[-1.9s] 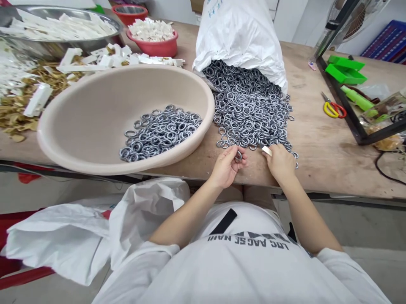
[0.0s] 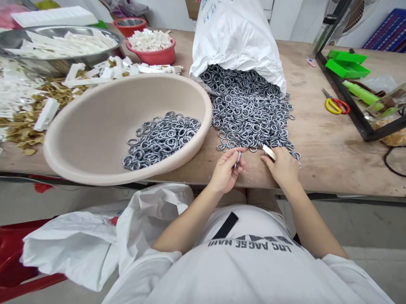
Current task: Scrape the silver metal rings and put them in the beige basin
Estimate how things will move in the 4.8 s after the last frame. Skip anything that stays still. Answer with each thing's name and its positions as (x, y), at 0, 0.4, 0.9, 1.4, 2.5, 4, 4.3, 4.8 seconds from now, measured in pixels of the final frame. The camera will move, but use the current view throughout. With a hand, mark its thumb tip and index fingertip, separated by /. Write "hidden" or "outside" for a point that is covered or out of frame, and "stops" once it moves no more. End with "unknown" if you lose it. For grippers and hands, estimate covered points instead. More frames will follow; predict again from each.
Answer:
small scraper blade with white handle: (269, 152) (271, 153) (257, 159) (247, 163) (273, 157) (249, 164) (247, 158) (244, 151)
silver metal ring: hidden (257, 156) (249, 156) (244, 159) (239, 163) hidden hidden hidden
silver metal ring: hidden hidden hidden hidden hidden (244, 159) (249, 167) (216, 157)
left hand: (239, 153)/(244, 151) (249, 155)/(245, 160) (249, 153)/(250, 161) (243, 150)/(241, 162) (242, 154)/(237, 161) (244, 152)/(244, 162) (247, 155)/(244, 167) (215, 151)/(215, 156)
right hand: (264, 156)/(270, 154) (263, 150)/(262, 157) (249, 161)/(248, 154) (247, 168)/(248, 170) (270, 160)/(273, 160) (248, 168)/(251, 174) (256, 157)/(255, 162) (246, 151)/(244, 146)

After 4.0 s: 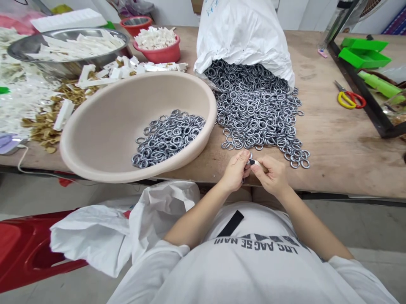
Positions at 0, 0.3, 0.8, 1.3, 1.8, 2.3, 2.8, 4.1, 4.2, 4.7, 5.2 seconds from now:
small scraper blade with white handle: (254, 162) (252, 156) (250, 148) (264, 156) (265, 154) (255, 165) hidden (269, 156) (270, 156) (263, 159) (257, 163)
silver metal ring: (250, 158) (254, 166) (220, 155) hidden hidden hidden hidden hidden hidden hidden hidden
silver metal ring: hidden hidden hidden (252, 154) (252, 162) (252, 159) (251, 164) hidden hidden hidden hidden
left hand: (250, 150)/(249, 161) (253, 154)/(249, 166) (220, 149)/(220, 155) (249, 150)/(252, 155) (253, 152)/(252, 165) (251, 150)/(251, 162) (251, 151)/(249, 165) (256, 156)/(259, 160) (258, 157)/(259, 161) (253, 154)/(258, 161) (249, 151)/(249, 162)
right hand: (253, 167)/(257, 173) (262, 155)/(260, 161) (251, 149)/(249, 144) (255, 156)/(255, 155) (261, 160)/(258, 159) (254, 170)/(260, 176) (265, 149)/(264, 154) (256, 155)/(258, 155) (259, 154)/(258, 156) (253, 159)/(254, 155) (254, 168)/(257, 168)

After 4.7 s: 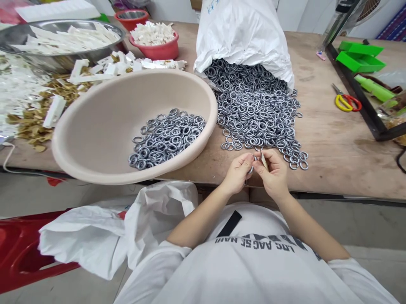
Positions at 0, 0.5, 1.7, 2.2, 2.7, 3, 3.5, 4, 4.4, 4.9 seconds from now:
small scraper blade with white handle: (264, 160) (257, 164) (178, 109) (277, 138) (270, 145) (272, 148) (275, 154) (269, 155) (261, 158) (262, 151)
silver metal ring: hidden hidden hidden hidden hidden (255, 154) (262, 158) (258, 155) (253, 157) (258, 163)
left hand: (254, 156)/(259, 162) (250, 152)/(249, 163) (161, 117)/(170, 119) (244, 152)/(244, 139) unknown
right hand: (254, 161)/(254, 157) (254, 169)/(257, 169) (163, 112)/(174, 118) (268, 135)/(268, 137) (261, 145)/(263, 145) (257, 151)/(257, 144) (264, 155)/(260, 150) (260, 157)/(257, 152) (260, 161)/(260, 161) (262, 156)/(261, 161)

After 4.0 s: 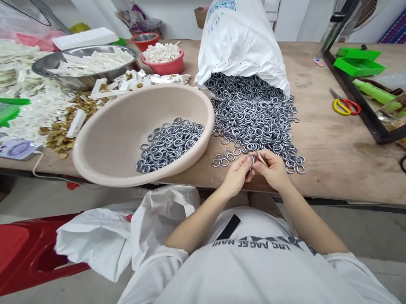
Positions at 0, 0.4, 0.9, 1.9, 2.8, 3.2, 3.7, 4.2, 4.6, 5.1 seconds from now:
small scraper blade with white handle: (262, 160) (255, 163) (257, 156) (262, 159) (261, 154) (239, 152) (248, 160) (260, 157) (248, 167) (238, 152)
silver metal ring: hidden hidden hidden (254, 160) (250, 170) (214, 163) hidden hidden hidden hidden
silver metal ring: hidden hidden hidden hidden hidden hidden (239, 160) (249, 165) (244, 162) (223, 166)
left hand: (253, 158)/(256, 166) (247, 156)/(249, 167) (250, 160)/(250, 172) (254, 157)/(253, 166) (248, 162)/(247, 174) (215, 153)/(219, 155) (238, 160)/(241, 165) (248, 160)/(247, 170) (244, 156)/(242, 166) (224, 161)/(230, 165)
right hand: (253, 162)/(251, 157) (254, 166)/(255, 165) (256, 161)/(257, 166) (255, 161)/(256, 159) (259, 157)/(258, 162) (235, 159)/(237, 154) (239, 163)/(239, 164) (252, 161)/(251, 162) (246, 171)/(252, 176) (236, 156)/(239, 153)

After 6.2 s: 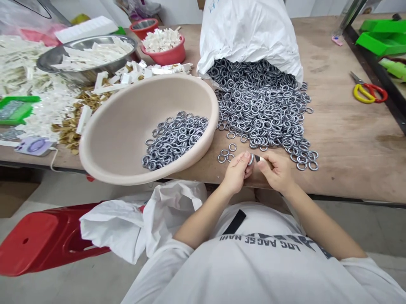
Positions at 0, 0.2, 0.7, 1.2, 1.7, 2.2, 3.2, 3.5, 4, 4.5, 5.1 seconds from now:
small scraper blade with white handle: (259, 159) (255, 162) (250, 150) (244, 153) (256, 153) (257, 147) (257, 154) (254, 161) (253, 162) (249, 149) (250, 157)
silver metal ring: (251, 160) (250, 158) (238, 165) (223, 165) hidden hidden hidden hidden hidden hidden hidden
silver metal ring: hidden hidden hidden hidden (241, 148) (247, 152) (251, 162) (247, 157) (247, 157) (229, 168) hidden
left hand: (251, 153)/(250, 165) (249, 152)/(249, 162) (236, 158)/(239, 168) (225, 153)/(228, 154) (235, 149)/(238, 148) unknown
right hand: (258, 162)/(260, 165) (253, 167)/(261, 173) (244, 152)/(246, 152) (245, 156)/(248, 152) (252, 157)/(251, 153) (251, 150)/(252, 154) (253, 159)/(254, 157) (253, 166)/(256, 167) (252, 167)/(258, 171) (243, 151)/(245, 151) (241, 166)/(243, 155)

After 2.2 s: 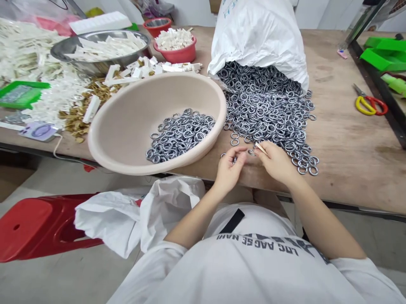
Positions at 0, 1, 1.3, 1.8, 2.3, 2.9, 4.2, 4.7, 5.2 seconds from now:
small scraper blade with white handle: (261, 148) (261, 155) (257, 161) (256, 162) (253, 149) (254, 157) (256, 168) (224, 155) (266, 156)
silver metal ring: (251, 152) (255, 161) (252, 157) (251, 157) (234, 165) hidden hidden hidden hidden
silver metal ring: hidden (232, 154) (232, 154) (232, 154) (232, 154) hidden (253, 164) (215, 174) hidden
silver metal ring: (223, 155) (223, 155) (223, 155) (223, 155) (223, 155) (223, 155) (223, 155) (237, 157) (254, 160)
right hand: (255, 151)/(255, 155) (257, 159)/(257, 157) (256, 166)/(259, 167) (254, 167)/(260, 171) (247, 151)/(248, 151) (245, 165)/(247, 155) (254, 173)/(262, 180) (221, 160)/(223, 153) (255, 158)/(255, 156)

